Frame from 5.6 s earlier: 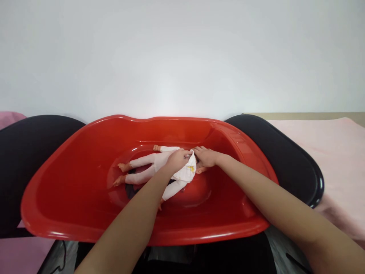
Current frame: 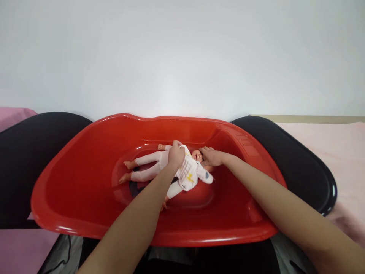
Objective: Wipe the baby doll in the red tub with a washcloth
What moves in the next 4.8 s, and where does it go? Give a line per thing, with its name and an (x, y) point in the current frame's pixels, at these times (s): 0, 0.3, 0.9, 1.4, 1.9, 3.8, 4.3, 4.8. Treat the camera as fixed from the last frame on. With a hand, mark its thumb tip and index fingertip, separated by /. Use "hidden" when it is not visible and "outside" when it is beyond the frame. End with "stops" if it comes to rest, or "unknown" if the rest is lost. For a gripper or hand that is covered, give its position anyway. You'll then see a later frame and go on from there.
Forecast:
white patterned washcloth: (190, 170) (187, 169) (191, 173) (187, 175) (182, 171) (176, 151) (173, 148) (169, 146)
left hand: (180, 147)/(181, 146) (175, 147)/(174, 141) (193, 174)/(193, 154) (188, 166)/(188, 154) (178, 163)/(180, 152) (174, 155)/(183, 149) unknown

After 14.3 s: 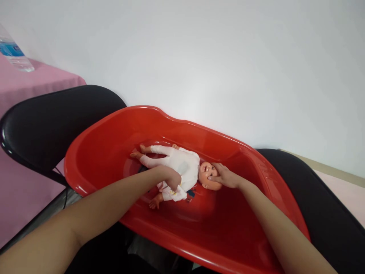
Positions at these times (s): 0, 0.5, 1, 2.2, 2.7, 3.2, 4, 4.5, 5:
white patterned washcloth: (174, 191) (187, 179) (203, 166) (208, 170) (207, 170) (199, 155) (200, 153) stops
right hand: (208, 178)/(208, 165) (208, 179)/(208, 166) (205, 176)/(203, 159) (217, 165)/(213, 166) (218, 161)/(213, 163) (215, 168)/(212, 161) (224, 156)/(225, 156) (230, 154)/(232, 157) (229, 154)/(226, 149)

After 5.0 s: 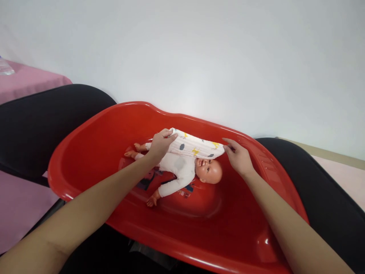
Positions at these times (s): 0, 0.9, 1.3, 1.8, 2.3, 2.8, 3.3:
white patterned washcloth: (196, 147) (190, 148) (191, 148) (203, 164) (200, 173) (198, 172) (196, 173)
left hand: (178, 136)/(175, 138) (179, 139)/(177, 137) (177, 134)/(172, 138) (204, 177)/(212, 163) (199, 165)/(193, 165) (196, 157)/(191, 161) (197, 162)/(193, 165)
right hand: (224, 146)/(221, 142) (213, 160)/(207, 157) (213, 155)/(216, 159) (210, 160)/(205, 158) (205, 168)/(202, 165) (205, 170)/(201, 160) (206, 166)/(202, 166)

